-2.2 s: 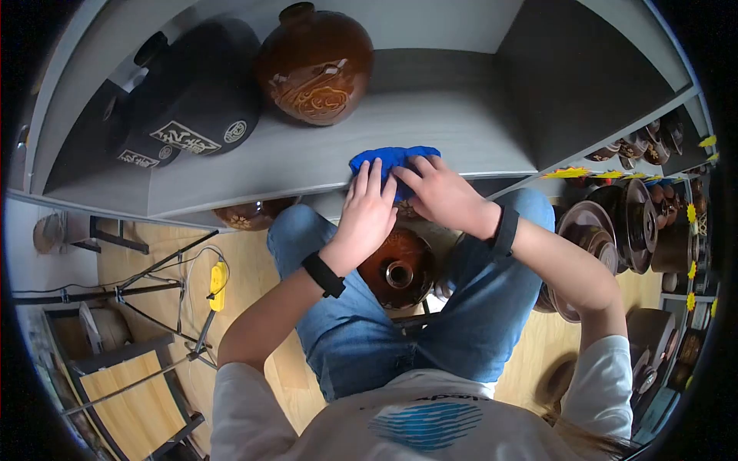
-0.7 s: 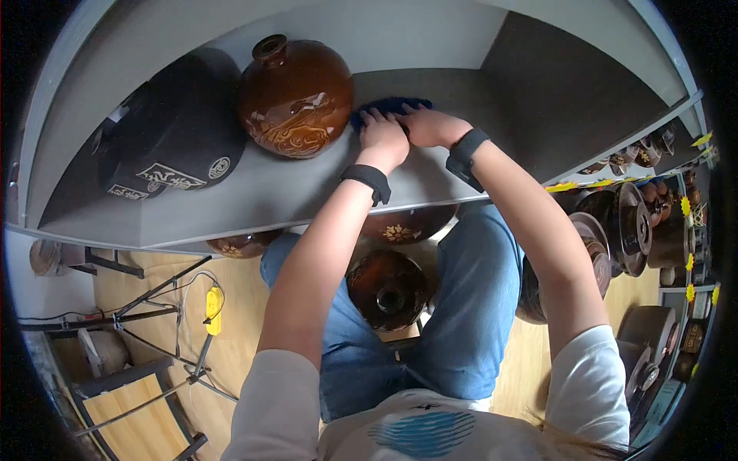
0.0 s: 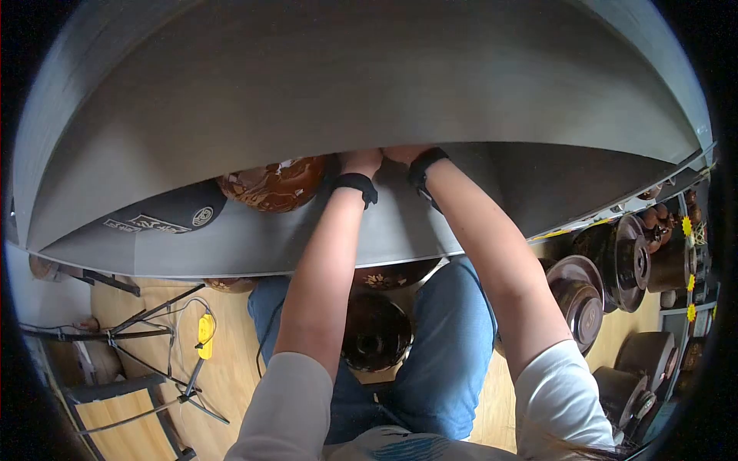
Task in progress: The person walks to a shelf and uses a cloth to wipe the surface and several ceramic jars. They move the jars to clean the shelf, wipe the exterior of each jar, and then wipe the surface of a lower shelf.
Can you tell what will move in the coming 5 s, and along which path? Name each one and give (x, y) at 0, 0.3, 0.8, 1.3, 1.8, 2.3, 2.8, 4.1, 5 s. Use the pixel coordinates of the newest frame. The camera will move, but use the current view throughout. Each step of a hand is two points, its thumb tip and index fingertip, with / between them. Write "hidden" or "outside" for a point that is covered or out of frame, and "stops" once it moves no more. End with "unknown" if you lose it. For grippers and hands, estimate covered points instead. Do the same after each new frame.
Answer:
blue cloth: hidden hidden hidden (420, 178) (441, 243) (448, 189) (456, 131) (468, 172) (417, 241)
left hand: (379, 136)/(362, 115) (395, 135)/(376, 115) (431, 129)/(414, 106) (430, 219)/(416, 179) (442, 288)/(438, 246) (460, 230)/(449, 191) (457, 152)/(457, 134) (467, 202)/(464, 180) (400, 269)/(409, 253)
right hand: (376, 133)/(365, 115) (392, 133)/(380, 121) (425, 123)/(416, 106) (447, 203)/(427, 180) (464, 279)/(446, 252) (464, 220)/(460, 199) (462, 147)/(460, 143) (476, 189)/(476, 173) (423, 269)/(427, 251)

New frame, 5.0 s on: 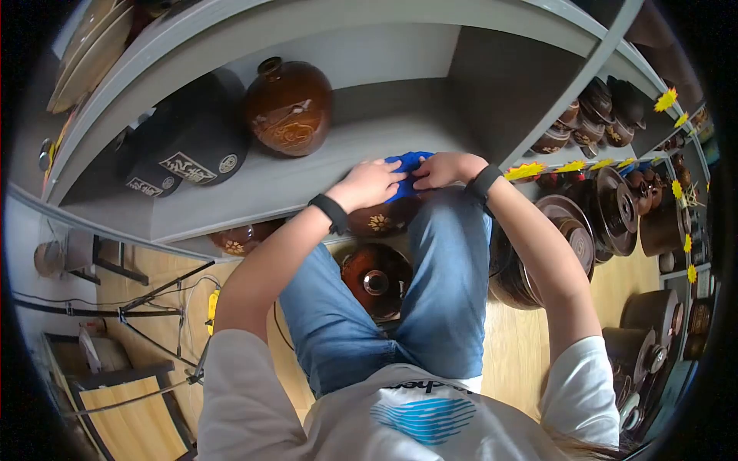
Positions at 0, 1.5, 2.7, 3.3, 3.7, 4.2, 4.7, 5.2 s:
blue cloth: (408, 171) (268, 204) stops
large reddish-brown glazed jar: (376, 280) (372, 279) (371, 281) (372, 280) (375, 277) (374, 277) (354, 278) (343, 276)
left hand: (396, 188)/(403, 178) (288, 242)/(289, 231) unknown
right hand: (415, 185)/(418, 177) (376, 290)/(359, 278) (370, 287)/(363, 279) (387, 301)/(367, 274) (390, 297)/(371, 270) (391, 294)/(373, 266) (372, 293)/(353, 269) (358, 292)/(334, 271)

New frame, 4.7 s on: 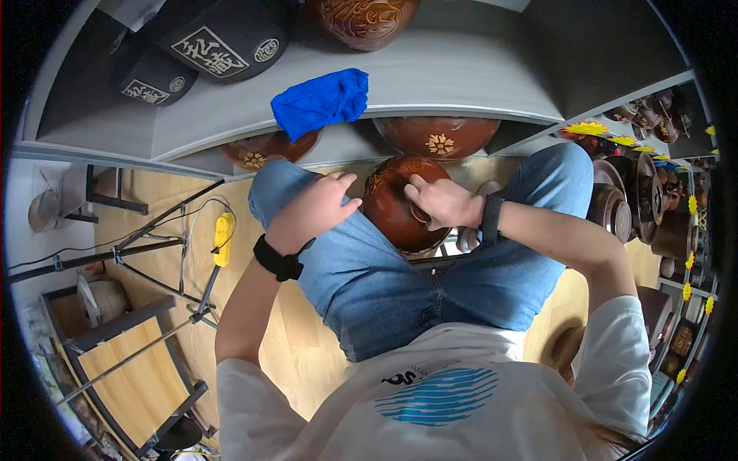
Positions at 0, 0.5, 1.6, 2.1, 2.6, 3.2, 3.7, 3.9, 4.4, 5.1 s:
large reddish-brown glazed jar: (407, 204) (403, 203) (573, 197) (547, 63) (535, 44) (530, 34) (529, 38) (527, 36) outside outside
left hand: (357, 202)/(351, 176) (354, 207)/(347, 174) (481, 272)/(430, 142) (491, 153)/(432, 48) (483, 123)/(439, 39) (466, 107)/(442, 34) (494, 103)/(425, 11) (502, 97)/(429, 9) (524, 27)/outside (520, 29)/outside
right hand: (434, 225)/(416, 193) (429, 222)/(405, 194) (681, 190)/(666, 82) (616, 37)/outside (577, 2)/outside outside (557, 114)/(581, 64) (557, 111)/(571, 62) (568, 49)/(572, 25) (565, 43)/(569, 22)

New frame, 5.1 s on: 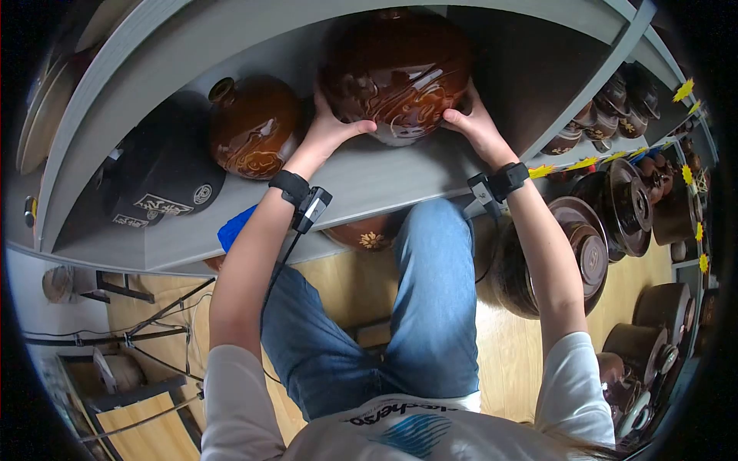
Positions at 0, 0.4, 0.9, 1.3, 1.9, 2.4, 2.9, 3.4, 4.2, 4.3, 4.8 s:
blue cloth: (235, 228) (235, 228) (235, 228) (235, 228) (235, 228) (235, 228) (235, 228) (235, 228) (245, 232) (251, 229) (342, 195)
left hand: (380, 127)/(322, 75) (377, 119)/(327, 73) (379, 119)/(323, 75) (380, 121)/(325, 74) (330, 164)/(316, 136) (249, 173)/(200, 143) (249, 170)/(208, 132) (255, 158)/(214, 125) (252, 251)/(250, 226) (258, 248)/(258, 222) (348, 214)/(351, 194)
right hand: (442, 111)/(463, 70) (446, 105)/(462, 71) (464, 86)/(461, 73) (466, 88)/(462, 77) (452, 125)/(475, 100) (268, 176)/(304, 108) (253, 171)/(291, 100) (256, 160)/(293, 92) (271, 237)/(255, 223) (277, 234)/(263, 221) (377, 207)/(365, 195)

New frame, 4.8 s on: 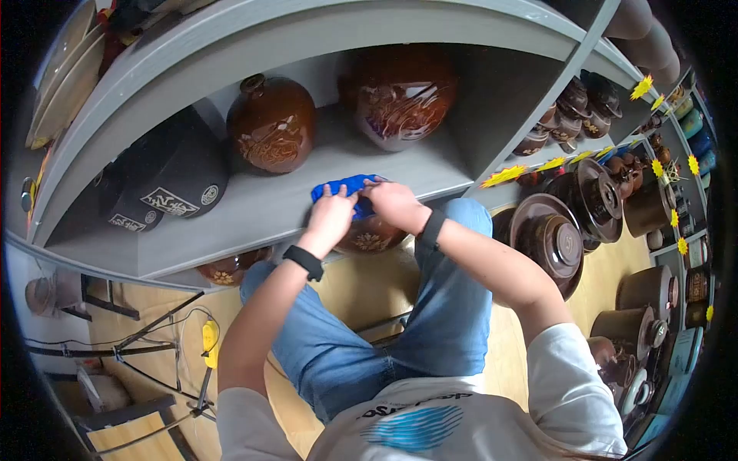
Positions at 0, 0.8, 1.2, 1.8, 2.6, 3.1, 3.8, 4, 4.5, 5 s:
blue cloth: (347, 194) (419, 173) (347, 193) (310, 226) (329, 217) (337, 212) (370, 274) (374, 244) (372, 226) (359, 229)
left hand: (351, 211)/(353, 194) (422, 187)/(421, 186) (352, 213)/(352, 205) (255, 308)/(250, 287) (311, 228)/(305, 200) (318, 222)/(317, 207) (364, 278)/(363, 264) (361, 257)/(362, 242) (373, 260)/(373, 230) (360, 261)/(355, 231)
right hand: (378, 204)/(366, 194) (440, 180)/(430, 173) (370, 201)/(364, 192) (428, 258)/(415, 226) (431, 266)/(428, 249) (362, 267)/(358, 244) (377, 263)/(378, 262) (380, 241)/(387, 229) (389, 231)/(401, 215) (372, 238)/(376, 217)

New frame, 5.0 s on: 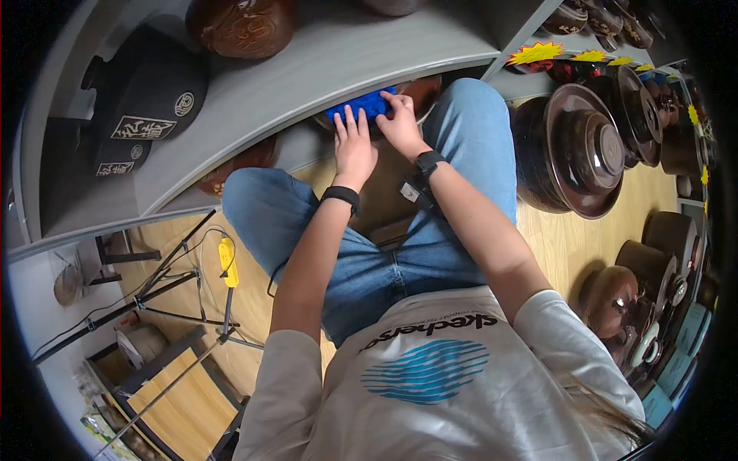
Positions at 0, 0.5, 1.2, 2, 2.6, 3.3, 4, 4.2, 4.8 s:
blue cloth: (361, 107) (352, 111) (392, 94) (433, 90) (448, 88) (458, 82) (431, 100) (456, 86) (483, 78)
left hand: (367, 146)/(358, 111) (365, 141)/(353, 109) (373, 113)/(369, 99) (416, 111)/(417, 80) (445, 102)/(457, 88) (435, 119)/(434, 82) (432, 122)/(436, 105) (448, 108)/(449, 86) (459, 74)/(457, 79)
right hand: (378, 118)/(382, 94) (372, 118)/(376, 95) (373, 117)/(381, 94) (405, 78)/(413, 63) (440, 92)/(437, 92) (420, 77)/(435, 69) (447, 103)/(443, 102) (466, 97)/(460, 89) (484, 71)/(483, 70)

